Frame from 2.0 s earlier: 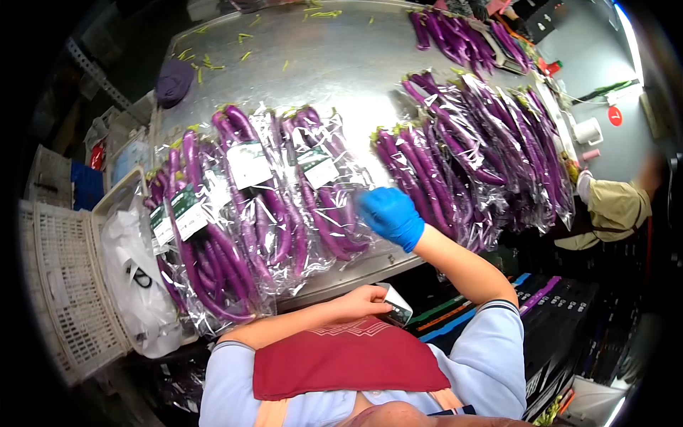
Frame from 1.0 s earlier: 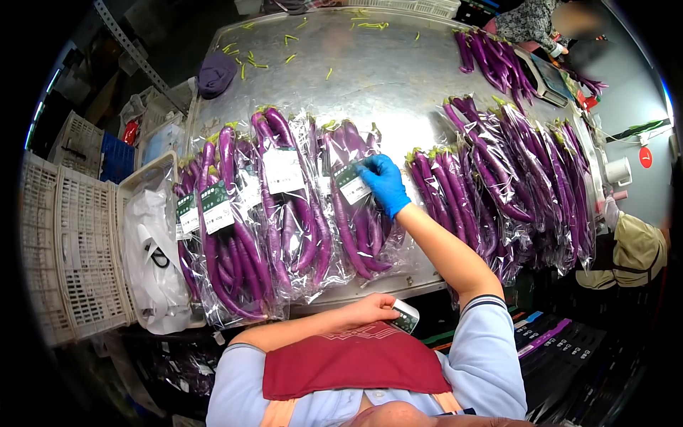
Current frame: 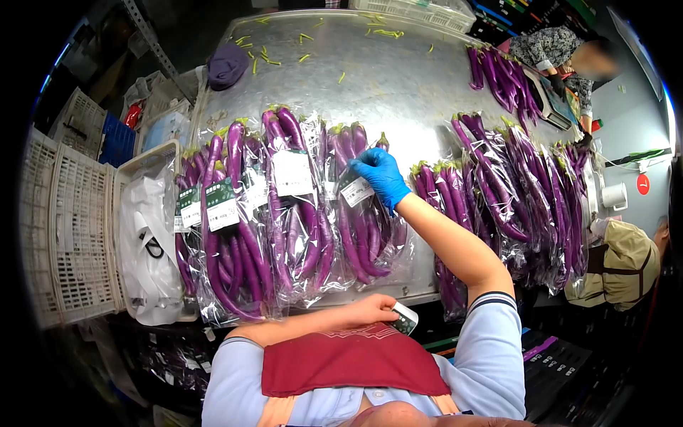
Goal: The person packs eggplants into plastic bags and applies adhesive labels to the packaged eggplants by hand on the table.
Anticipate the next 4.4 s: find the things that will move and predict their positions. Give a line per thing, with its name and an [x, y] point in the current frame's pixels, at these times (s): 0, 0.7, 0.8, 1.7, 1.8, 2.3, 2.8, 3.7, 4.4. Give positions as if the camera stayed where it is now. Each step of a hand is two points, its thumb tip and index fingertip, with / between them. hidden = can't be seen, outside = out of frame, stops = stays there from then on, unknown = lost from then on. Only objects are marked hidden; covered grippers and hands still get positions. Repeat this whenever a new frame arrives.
clear bag of eggplants: [365, 205] [370, 211] [369, 211] [370, 208] [368, 208] [361, 197] [364, 195] [358, 194] [356, 194]
strip of green and white labels: [404, 318] [412, 310] [413, 308] [409, 275] [404, 273] [396, 276] stops
green and white label: [355, 187] [371, 197] [370, 198] [368, 200] [368, 200] [364, 206] stops
left hand: [398, 318]/[401, 315] [405, 308]/[402, 304] [408, 306]/[404, 302] [405, 260]/[394, 258] [403, 255]/[392, 251] [396, 257]/[387, 250] stops
right hand: [352, 162]/[356, 166] [371, 175]/[375, 176] [378, 172]/[378, 181] [360, 176]/[365, 177] [362, 177]/[366, 178] [370, 201]/[369, 196] [375, 199]/[374, 192] [367, 193]/[357, 186] [372, 197]/[361, 190]

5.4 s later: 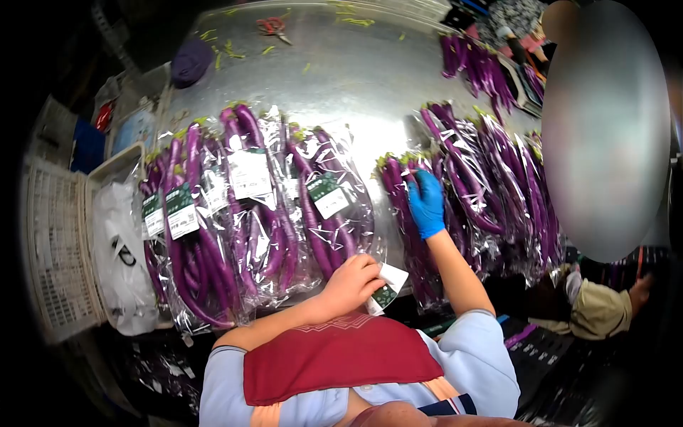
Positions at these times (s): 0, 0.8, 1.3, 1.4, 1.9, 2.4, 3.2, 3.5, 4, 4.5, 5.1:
strip of green and white labels: [386, 288] [378, 329] [377, 352] [377, 349] [384, 349] [366, 352] [372, 330] [372, 323] [374, 330] [373, 341] [368, 348]
clear bag of eggplants: [411, 219] [430, 220] [311, 198] [310, 197] [314, 201] [314, 201] [314, 201] [314, 201] [314, 201] [314, 201] hidden
clear bag of eggplants: [464, 171] [464, 171] [464, 171] [464, 171] [464, 171] [464, 171] [464, 171] [464, 171] [464, 171] [476, 165] [297, 191]
green and white label: hidden hidden hidden hidden [395, 338] [372, 330] [377, 142] [312, 152] [308, 168] [308, 168] hidden
green and white label: hidden hidden hidden hidden hidden hidden [370, 338] [370, 331] [370, 336] [369, 346] [365, 358]
left hand: [381, 285]/[375, 280] [371, 328]/[370, 319] [377, 342]/[383, 342] [375, 337]/[384, 335] [370, 355]/[378, 353] [374, 341]/[373, 344] [368, 329]/[371, 329] [367, 323]/[370, 322] [370, 330]/[373, 329] [368, 341]/[372, 339] [364, 353]/[369, 349]
right hand: [412, 183]/[415, 173] [436, 211]/[442, 198] [330, 228]/[337, 195] [344, 263]/[344, 231] [410, 314]/[410, 309] [373, 337]/[378, 334] [398, 135]/[398, 135] [321, 176]/[320, 172] [432, 203]/[441, 185] [480, 185]/[490, 162] [291, 286]/[290, 250]

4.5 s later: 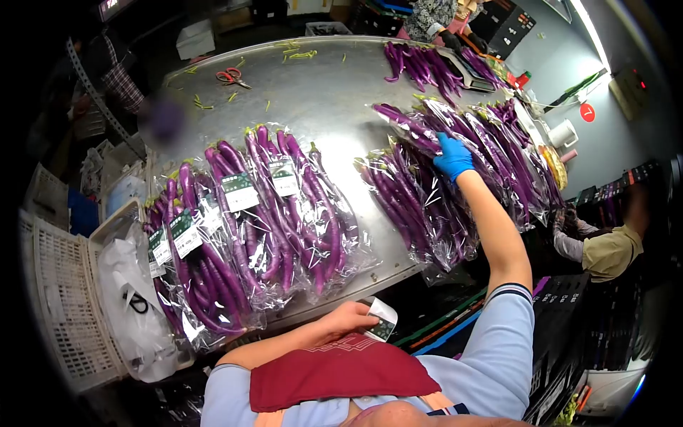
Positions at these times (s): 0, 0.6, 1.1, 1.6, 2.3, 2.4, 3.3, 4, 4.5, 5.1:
strip of green and white labels: [381, 320] [377, 326] [391, 325] [378, 326] [373, 315] [372, 314] [388, 319] [409, 305] [391, 322] [392, 310]
clear bag of eggplants: [432, 144] [275, 200] [291, 215] stops
clear bag of eggplants: [403, 208] [403, 208] [403, 208] [403, 208] [403, 208] [403, 208] [396, 211] [374, 200] stops
green and white label: [380, 328] [378, 338] [400, 310] [372, 301] [294, 90] [269, 139] [271, 170] stops
green and white label: hidden hidden hidden hidden [374, 319] [374, 318] [389, 325] [401, 314] [387, 301] [399, 276]
left hand: [376, 321]/[380, 320] [374, 330]/[379, 328] [381, 327]/[386, 328] [376, 314]/[379, 315] [369, 314]/[374, 311] [365, 312]/[371, 310] [386, 318]/[389, 318] [393, 306]/[398, 307] [388, 315]/[391, 315] [389, 311]/[392, 313]
right hand: [437, 156]/[439, 135] [287, 269]/[280, 237] [404, 283]/[403, 276] [379, 310]/[380, 305] [307, 84]/[313, 85] [284, 152]/[286, 153] [400, 211]/[409, 194] [404, 290]/[405, 288] [391, 306]/[393, 299] [401, 273]/[400, 272]

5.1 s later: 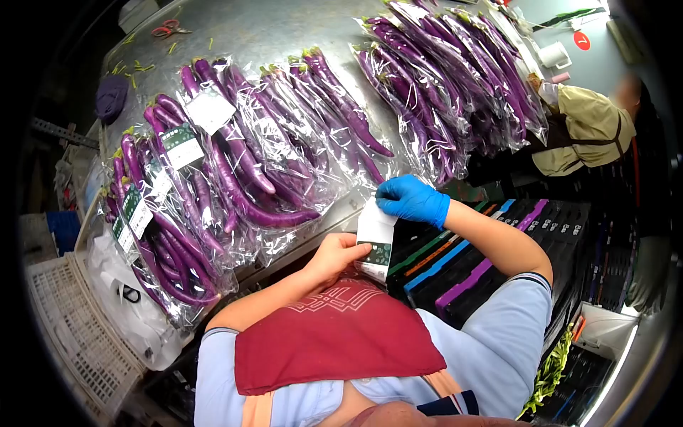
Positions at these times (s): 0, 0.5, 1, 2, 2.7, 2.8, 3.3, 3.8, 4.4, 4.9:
strip of green and white labels: [375, 248] [376, 249] [382, 239] [372, 267] [382, 259] [379, 259] [400, 261] [379, 265] [386, 239] [397, 188]
clear bag of eggplants: [336, 117] [336, 117] [334, 113] [246, 130] stops
clear bag of eggplants: [400, 107] [400, 107] [400, 107] [400, 107] [378, 65] [336, 117] [341, 129] [333, 128] [362, 120] [358, 10]
green and white label: [379, 205] [330, 42] [321, 94] hidden hidden hidden hidden hidden hidden hidden
green and white label: hidden [378, 256] [384, 247] [371, 269] [381, 263] [379, 262] [396, 265] hidden hidden [369, 21]
left hand: [371, 248]/[376, 250] [373, 248]/[378, 248] [381, 239]/[385, 238] [368, 262]/[374, 261] [376, 254]/[383, 252] [374, 255]/[381, 253] [383, 264]/[390, 264] [377, 272]/[382, 268] [377, 236]/[381, 232] [384, 177]/[388, 173]
right hand: [380, 202]/[379, 200] [347, 28]/[350, 28] [343, 123]/[343, 113] [291, 118]/[299, 74] [390, 86]/[391, 76] [350, 142]/[348, 135] [397, 243]/[399, 238] [344, 145]/[357, 124] [372, 107]/[364, 106] [378, 28]/[366, 14]

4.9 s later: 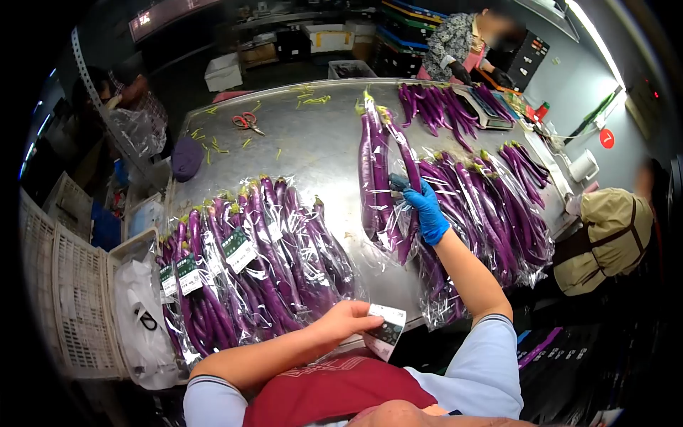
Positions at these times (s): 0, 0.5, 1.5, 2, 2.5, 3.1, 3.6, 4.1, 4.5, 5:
strip of green and white labels: [384, 330] [390, 288] [389, 323] [348, 224] stops
clear bag of eggplants: [386, 181] [419, 144] [390, 228] [386, 240] [396, 241] [386, 222] [365, 206] [361, 202] [249, 244] [156, 282]
clear bag of eggplants: hidden hidden hidden hidden [481, 216] [471, 239] [394, 275] [385, 290] stops
green and white label: [399, 184] [427, 138] [402, 227] [394, 246] [431, 231] hidden hidden hidden hidden hidden
left hand: [383, 318]/[389, 315] [383, 237]/[383, 239] [363, 228]/[363, 228] [363, 215]/[366, 220] [387, 229]/[393, 232] [373, 203]/[382, 210] [359, 202]/[356, 194] [330, 183]/[345, 161] [204, 229]/[229, 179] [125, 248]/[130, 245]
right hand: [404, 192]/[398, 176] [435, 149]/[432, 131] [405, 242]/[404, 224] [389, 258]/[393, 247] [426, 237]/[432, 225] [463, 238]/[483, 205] [384, 286]/[383, 269] [374, 263]/[375, 221] [313, 283]/[287, 249] [222, 351]/[208, 305]

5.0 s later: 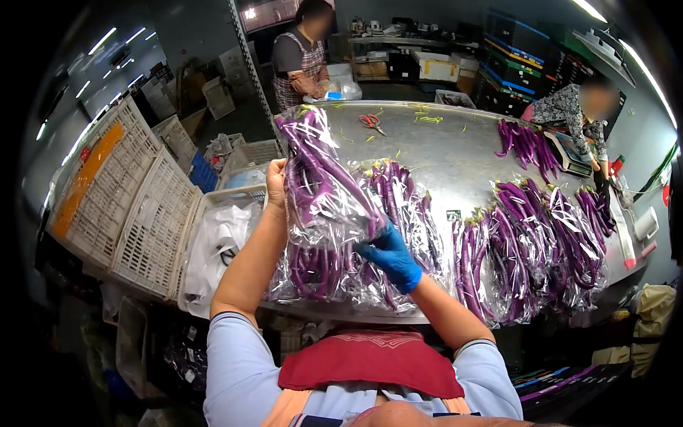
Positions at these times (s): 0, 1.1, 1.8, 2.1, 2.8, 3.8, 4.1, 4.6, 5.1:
clear bag of eggplants: [326, 181] [364, 129] [345, 207] [344, 204] [344, 200] [317, 164] [323, 154] [360, 225] [365, 230]
green and white label: hidden [383, 164] [363, 198] [365, 194] [325, 216] hidden hidden hidden hidden
left hand: [288, 160]/[294, 159] [309, 108]/[324, 110] [352, 181]/[337, 166] [357, 183]/[336, 166] [359, 187]/[338, 167] [287, 159]/[304, 149] [278, 160]/[302, 144] [325, 210]/[330, 203] [322, 218]/[329, 199]
right hand: [358, 250]/[362, 211] [380, 179]/[376, 166] [357, 206]/[356, 210] [364, 196]/[358, 200] [326, 219]/[331, 217] [386, 336]/[387, 330] [457, 246]/[427, 237] [442, 314]/[434, 309] [488, 298]/[481, 322]

